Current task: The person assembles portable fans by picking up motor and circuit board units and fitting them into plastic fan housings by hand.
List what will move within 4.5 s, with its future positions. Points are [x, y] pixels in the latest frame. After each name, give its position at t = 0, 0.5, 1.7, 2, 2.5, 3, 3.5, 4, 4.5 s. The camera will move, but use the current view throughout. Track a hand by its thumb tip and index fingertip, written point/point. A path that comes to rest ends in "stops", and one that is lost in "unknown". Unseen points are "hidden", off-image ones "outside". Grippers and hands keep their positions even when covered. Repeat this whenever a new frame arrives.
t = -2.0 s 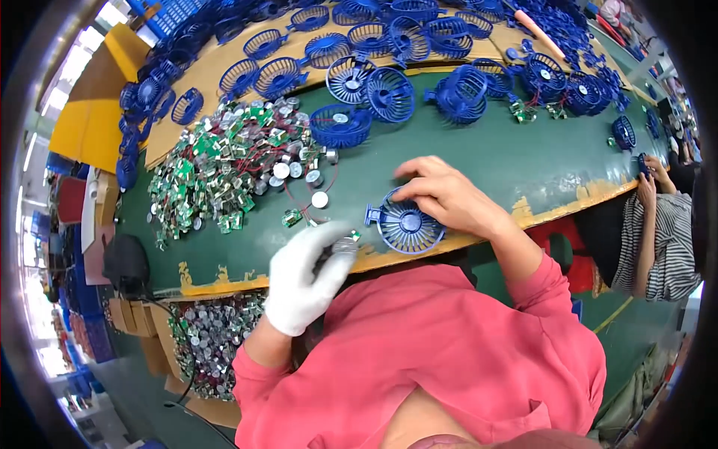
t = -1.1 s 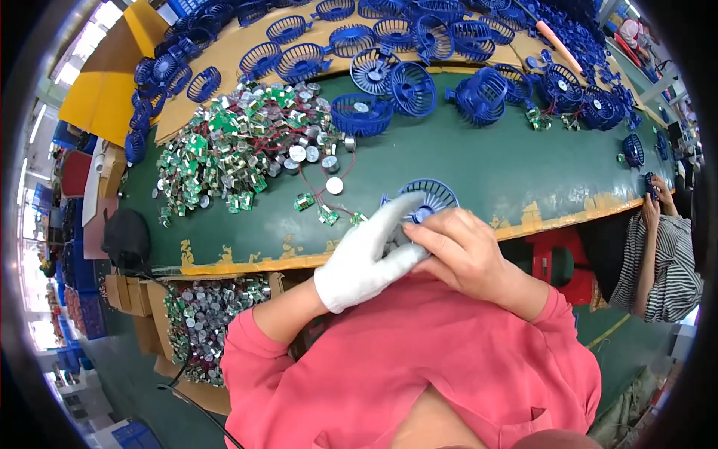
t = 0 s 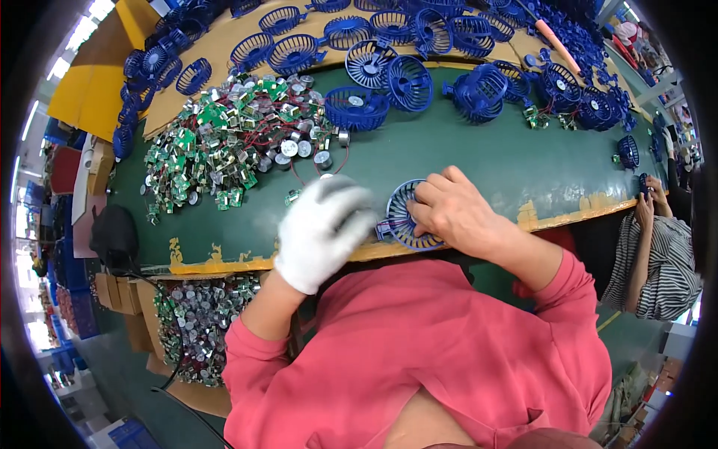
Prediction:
blue fan housing: [481, 89] [481, 89] [414, 205] [421, 211] [421, 213] [418, 212] [425, 215] stops
blue fan housing: [477, 103] [477, 103] [477, 103] [477, 103] [477, 103] [477, 103] [474, 101] [445, 169] [419, 210]
silver motor with wired circuit board: [323, 159] [316, 152] [390, 234] [429, 205] [421, 213] [418, 212] [419, 214] [419, 214] hidden
silver motor with wired circuit board: [326, 178] [326, 178] [326, 178] [326, 178] [326, 178] [326, 178] [325, 185] [199, 137] [287, 215]
left hand: [368, 218]/[366, 197] [318, 164]/[318, 148] [385, 237]/[386, 202] [406, 245]/[400, 181] [387, 245]/[395, 217] [385, 240]/[390, 211] [329, 197]/[331, 175] [204, 142]/[213, 117] [292, 219]/[280, 188]
right hand: [420, 230]/[417, 213] [507, 96]/[485, 66] [408, 242]/[395, 198] [425, 222]/[418, 201] [428, 229]/[419, 206] [426, 229]/[416, 207] [476, 128]/[479, 104] [447, 223]/[445, 198] [429, 261]/[425, 241]

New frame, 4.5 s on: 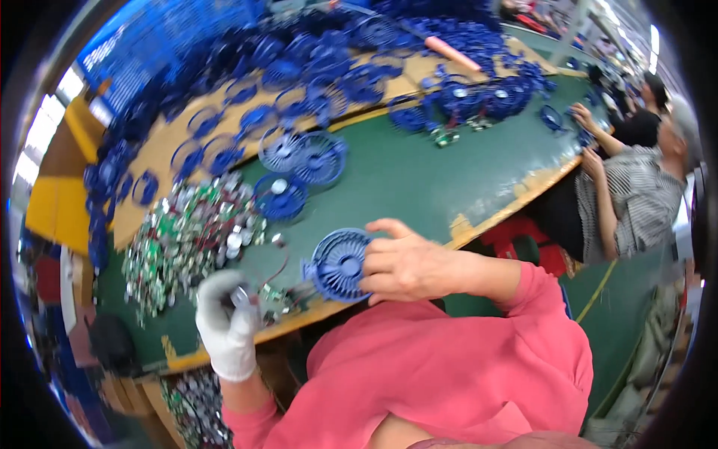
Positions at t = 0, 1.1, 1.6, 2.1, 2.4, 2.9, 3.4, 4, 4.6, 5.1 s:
blue fan housing: hidden hidden hidden hidden hidden [497, 159] [519, 136] stops
blue fan housing: [343, 271] hidden hidden hidden hidden [502, 154] [523, 130] stops
blue fan housing: [346, 264] [348, 267] [346, 264] [351, 261] [358, 258] [507, 150] [526, 125] stops
blue fan housing: [408, 113] [408, 113] [408, 113] [408, 113] [408, 113] [408, 113] [408, 113] [370, 126] [354, 237] [348, 241]
silver motor with wired circuit board: [240, 296] [346, 265] [345, 264] [350, 262] [356, 257] [507, 151] [526, 126] stops
silver motor with wired circuit board: [278, 239] [278, 239] [278, 239] [278, 239] [278, 239] [286, 241] [273, 232] [250, 229] [295, 257] [352, 236]
left hand: [246, 298]/[232, 277] [323, 300]/[325, 275] [325, 302]/[327, 277] [340, 300]/[333, 271] [291, 265]/[283, 251] [288, 250]/[282, 235] [276, 236]/[274, 222] [249, 229]/[251, 216] [299, 259]/[296, 250] [350, 275]/[336, 240]
right hand: [376, 302]/[364, 287] [353, 270]/[357, 267] [348, 272]/[351, 269] [358, 302]/[343, 273] [370, 286]/[356, 267] [494, 181]/[494, 146] [429, 144]/[427, 128] [379, 150]/[377, 135] [365, 209]/[344, 213] [355, 245]/[346, 229]

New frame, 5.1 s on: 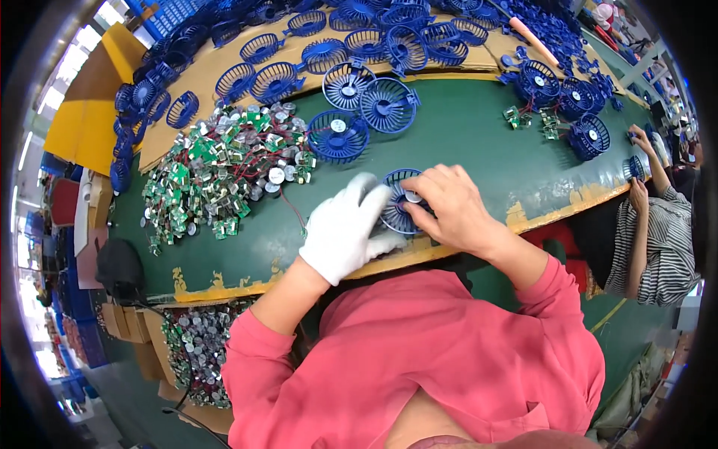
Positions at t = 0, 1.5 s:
blue fan housing: [406, 201] [491, 109]
silver motor with wired circuit board: [413, 196] [490, 110]
silver motor with wired circuit board: [276, 175] [306, 217]
left hand: [396, 238]/[390, 197] [357, 301]/[354, 256]
right hand: [409, 207]/[404, 188] [430, 132]/[415, 109]

